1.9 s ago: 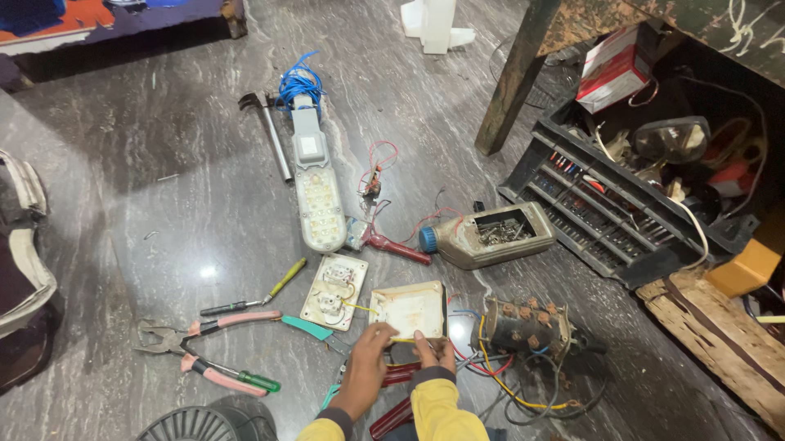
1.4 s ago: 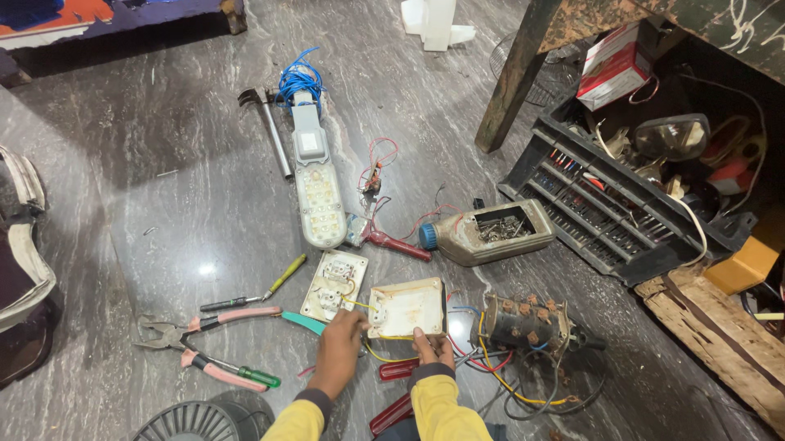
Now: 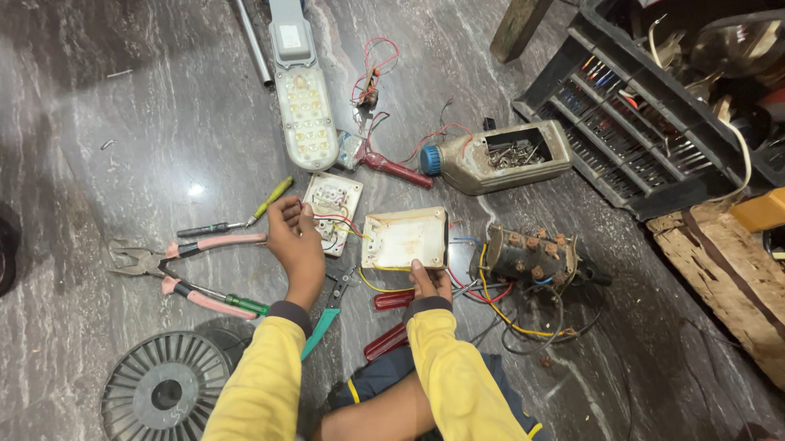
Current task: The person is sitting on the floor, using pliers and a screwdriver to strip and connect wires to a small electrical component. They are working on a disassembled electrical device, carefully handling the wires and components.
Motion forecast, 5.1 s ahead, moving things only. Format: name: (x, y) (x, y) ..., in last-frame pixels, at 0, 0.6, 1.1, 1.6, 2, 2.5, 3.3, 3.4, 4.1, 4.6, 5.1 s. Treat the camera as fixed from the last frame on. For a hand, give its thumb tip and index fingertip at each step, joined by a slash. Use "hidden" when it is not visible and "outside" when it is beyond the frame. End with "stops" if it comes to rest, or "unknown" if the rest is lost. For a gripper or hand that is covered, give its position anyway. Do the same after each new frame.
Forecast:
thin red and black wires: (337, 220) (339, 229) (338, 233) (332, 240) (360, 252) (361, 254) (297, 285) (297, 286) (297, 271) (302, 275) (306, 291)
left hand: (306, 205)/(297, 198) (311, 218)/(301, 210) (313, 225)/(304, 216) (310, 243)/(284, 222) (342, 270)/(358, 242) (348, 266)/(357, 248) (340, 271)/(355, 252) (341, 269)/(357, 251) (349, 266)/(360, 254) (352, 265)/(362, 251) (353, 271)/(365, 254)
right hand: (416, 260)/(427, 253) (415, 258)/(428, 251) (410, 264)/(422, 254) (408, 268)/(421, 254) (405, 271)/(419, 255) (403, 271)/(416, 259) (403, 272)/(416, 256) (404, 272)/(418, 256) (401, 271)/(415, 259) (399, 272)/(416, 254) (394, 276)/(413, 270)

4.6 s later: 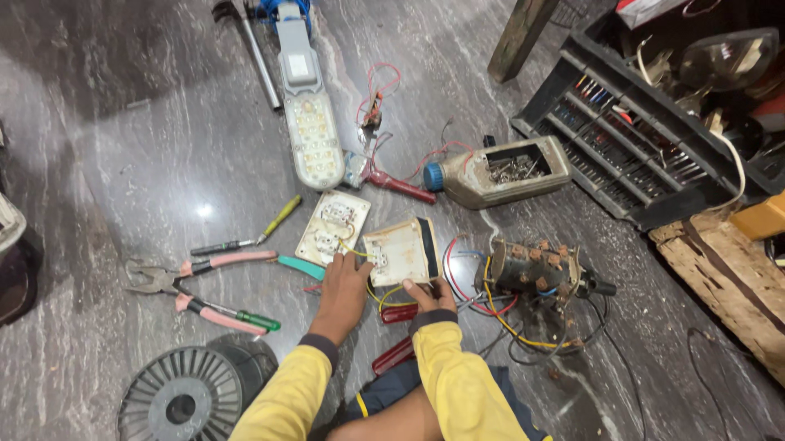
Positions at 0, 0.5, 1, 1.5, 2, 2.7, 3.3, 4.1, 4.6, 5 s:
green-handled screwdriver: (247, 316) (247, 316) (247, 316) (247, 316) (239, 316) (312, 262) (384, 254) hidden hidden hidden
thin red and black wires: (313, 288) (327, 319) (317, 313) (315, 315) (339, 322) stops
left hand: (361, 278)/(371, 264) (363, 284)/(374, 267) (360, 282)/(371, 266) (362, 283)/(372, 265) (287, 323)/(293, 303) (303, 285)/(307, 265) (379, 268)/(384, 244) (381, 277)/(395, 252) (384, 273)/(408, 250) (406, 264)/(405, 251)

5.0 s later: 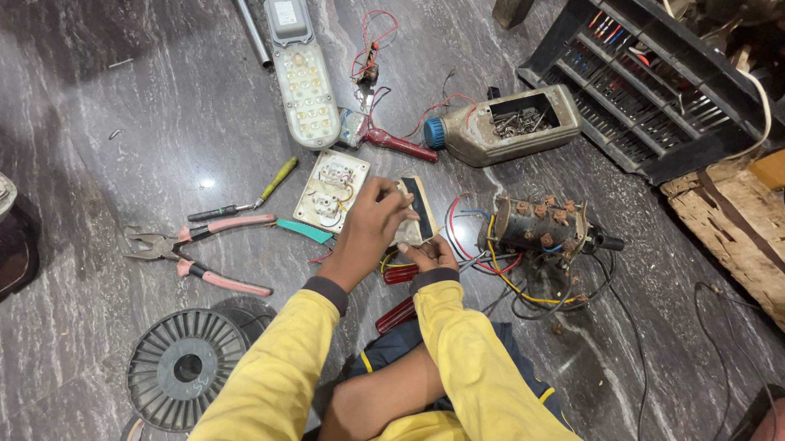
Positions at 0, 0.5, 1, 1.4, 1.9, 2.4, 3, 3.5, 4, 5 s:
left hand: (407, 213)/(404, 199) (402, 225)/(398, 199) (399, 217)/(395, 204) (380, 213)/(394, 199) (388, 214)/(402, 203) (378, 216)/(395, 201) (380, 214)/(392, 201) (378, 214)/(391, 191) (380, 216)/(391, 198) (383, 211)/(386, 199)

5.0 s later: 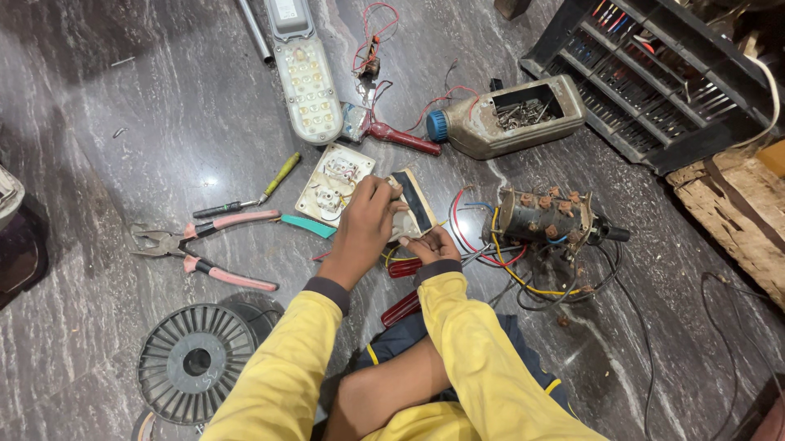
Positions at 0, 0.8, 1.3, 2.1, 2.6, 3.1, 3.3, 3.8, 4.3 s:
cream plastic switch box: (411, 205) (399, 205) (399, 208) (394, 211) (397, 208) (397, 214) stops
left hand: (390, 204)/(393, 191) (367, 238)/(364, 223) (363, 233)/(362, 224) (365, 233)/(364, 215) (368, 233)/(368, 222) (374, 231)/(367, 225) (376, 229)/(368, 223) (368, 257)/(362, 215) (375, 222)/(376, 199)

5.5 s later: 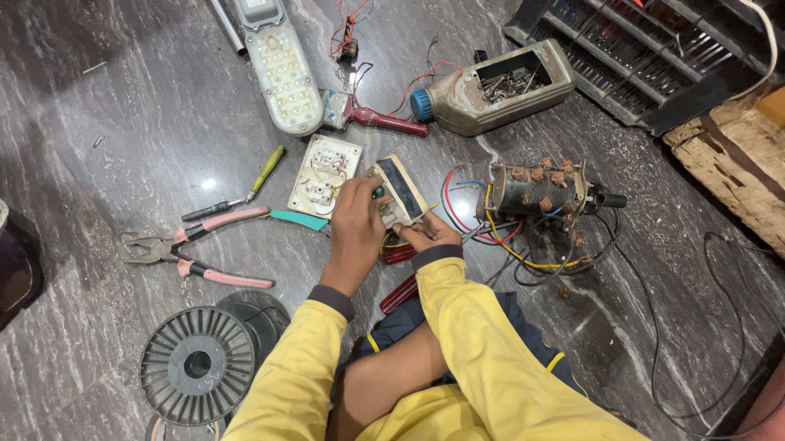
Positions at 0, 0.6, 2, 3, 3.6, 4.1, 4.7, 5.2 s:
green-handled screwdriver: (378, 194) (354, 208) (365, 208) hidden hidden hidden hidden hidden
left hand: (371, 203)/(380, 180) (371, 197)/(367, 184) (356, 215)/(372, 193) (370, 211)/(377, 192) (378, 196)/(383, 183) (374, 200)/(374, 189) (369, 205)/(361, 197) (364, 217)/(373, 195)

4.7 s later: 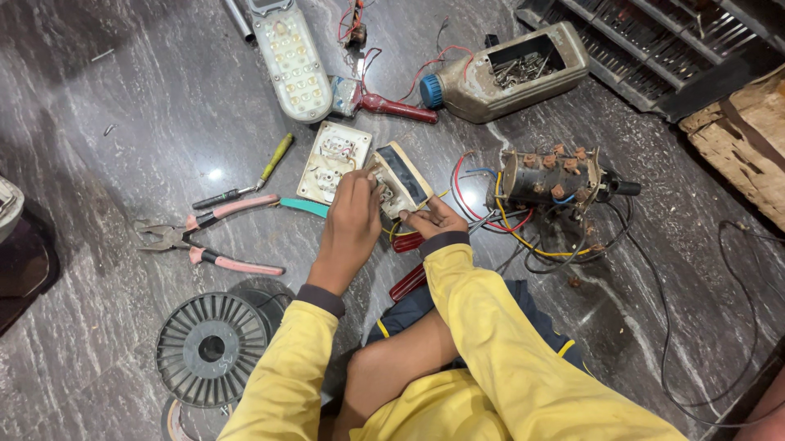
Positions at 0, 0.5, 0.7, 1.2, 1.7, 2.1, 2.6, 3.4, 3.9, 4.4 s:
left hand: (379, 191)/(371, 183) (374, 203)/(384, 181) (375, 205)/(383, 183) (377, 190)/(376, 179) (372, 200)/(380, 175) (379, 189)/(374, 175) (376, 189)/(364, 173) (376, 195)/(371, 186) (371, 219)/(377, 189) (389, 195)/(366, 200)

